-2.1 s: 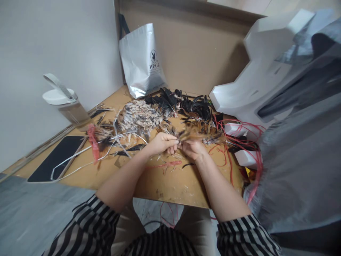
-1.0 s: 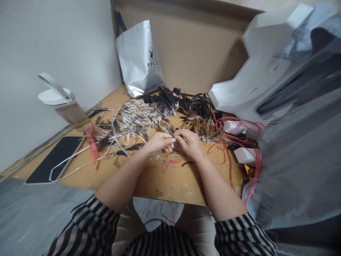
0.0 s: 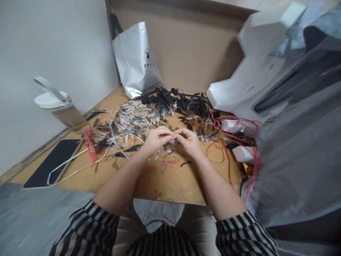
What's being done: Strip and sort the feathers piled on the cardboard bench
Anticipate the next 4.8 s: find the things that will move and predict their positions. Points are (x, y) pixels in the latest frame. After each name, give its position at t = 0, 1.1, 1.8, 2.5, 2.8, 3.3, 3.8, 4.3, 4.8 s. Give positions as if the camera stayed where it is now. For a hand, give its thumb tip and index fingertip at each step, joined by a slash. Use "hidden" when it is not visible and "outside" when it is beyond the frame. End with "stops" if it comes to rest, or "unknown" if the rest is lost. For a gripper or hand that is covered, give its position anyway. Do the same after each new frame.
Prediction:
left hand: (174, 137)/(175, 138) (171, 136)/(171, 134) (170, 134)/(168, 135) (169, 133)/(167, 134) (169, 133)/(167, 134) (168, 133)/(166, 134) (169, 133)/(167, 133) (168, 134)/(166, 133) (173, 139)/(171, 137)

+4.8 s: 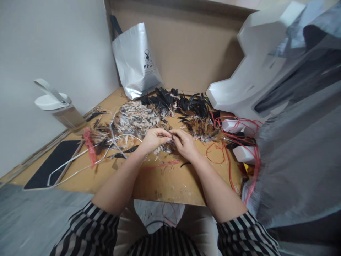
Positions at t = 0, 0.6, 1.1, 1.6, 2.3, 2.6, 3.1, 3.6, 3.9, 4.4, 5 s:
bunch of brown feathers: (170, 132) (168, 132) (169, 132) (170, 131) (170, 130) (170, 126) (173, 127) (172, 126) (172, 128) (174, 125) (175, 125)
right hand: (174, 137)/(169, 133) (172, 136)/(171, 133) (172, 136)/(170, 136) (178, 134)/(176, 135) (179, 134)/(177, 133) (175, 133)/(174, 132) (175, 134)/(176, 137) stops

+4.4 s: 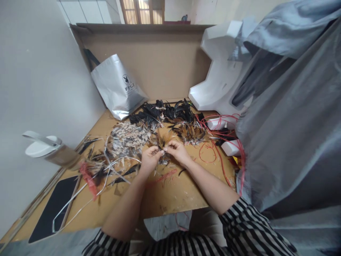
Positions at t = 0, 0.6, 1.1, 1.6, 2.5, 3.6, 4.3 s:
bunch of brown feathers: (164, 139) (165, 139) (197, 131) (194, 133) (187, 133) hidden hidden
left hand: (164, 152)/(161, 155) (167, 153)/(163, 155) (163, 151)/(163, 148) (161, 149)/(161, 147) (148, 143)/(150, 144) (155, 145)/(156, 147) (160, 148)/(160, 147)
right hand: (164, 149)/(167, 148) (165, 147)/(167, 149) (197, 133)/(198, 134) (194, 137)/(197, 132) (194, 131)/(192, 130) (168, 147)/(167, 147) (162, 148)/(163, 147)

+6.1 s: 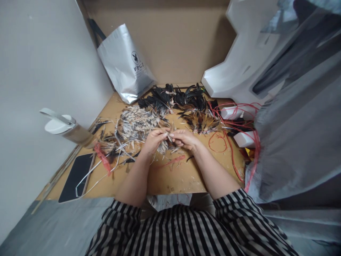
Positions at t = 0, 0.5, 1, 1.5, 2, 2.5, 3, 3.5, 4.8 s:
left hand: (167, 135)/(167, 134) (167, 134)/(167, 131) (172, 136)/(170, 134) (170, 135)/(170, 136) (171, 141)/(170, 145) (172, 138)/(173, 138) (169, 135)/(171, 135) (169, 133)/(170, 133) (169, 137)/(170, 138)
right hand: (170, 135)/(172, 139) (169, 136)/(171, 138) (170, 131)/(172, 134) (171, 130)/(170, 131) (171, 136)/(171, 137) (170, 133)/(172, 134) (171, 131)/(172, 133) stops

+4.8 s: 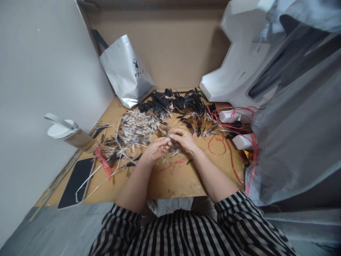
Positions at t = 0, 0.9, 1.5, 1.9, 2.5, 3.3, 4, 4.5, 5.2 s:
bunch of tan and brown feathers: (166, 132) (168, 130) (169, 130) (169, 134) (171, 135) (166, 129) (166, 131) (164, 129) (160, 128)
left hand: (169, 140)/(170, 141) (171, 138)/(172, 141) (172, 139)/(173, 140) (168, 136)/(168, 137) (170, 139)/(172, 139) (166, 135)/(167, 134) (167, 136)/(169, 137) (165, 134)/(166, 135) (162, 133)/(162, 133)
right hand: (171, 136)/(170, 135) (171, 134)/(173, 136) (171, 135)/(171, 136) (179, 142)/(178, 143) (183, 135)/(181, 137) (167, 131)/(168, 133) (168, 132)/(169, 134) (170, 131)/(169, 132) (174, 136)/(173, 137)

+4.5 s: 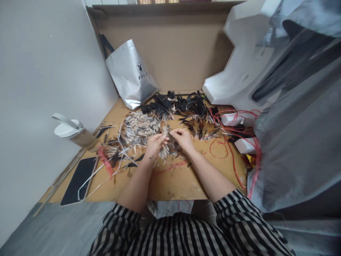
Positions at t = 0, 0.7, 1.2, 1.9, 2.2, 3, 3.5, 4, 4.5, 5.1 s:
bunch of tan and brown feathers: (166, 131) (162, 130) (162, 130) (164, 131) (165, 132) (167, 133) (168, 132) (169, 132) (176, 124) (169, 131)
left hand: (166, 136)/(167, 137) (164, 134)/(164, 135) (164, 135)/(165, 135) (165, 136)/(165, 135) (167, 137)/(167, 137) (170, 139)/(169, 138) (169, 137)/(170, 138) (170, 137)/(169, 137) (175, 131)/(175, 130) (169, 136)/(169, 135)
right hand: (171, 132)/(171, 134) (175, 138)/(174, 139) (175, 137)/(174, 137) (175, 135)/(175, 136) (173, 135)/(174, 135) (170, 137)/(171, 133) (169, 139)/(168, 137) (168, 139)/(170, 137) (175, 130)/(176, 130) (172, 132)/(173, 132)

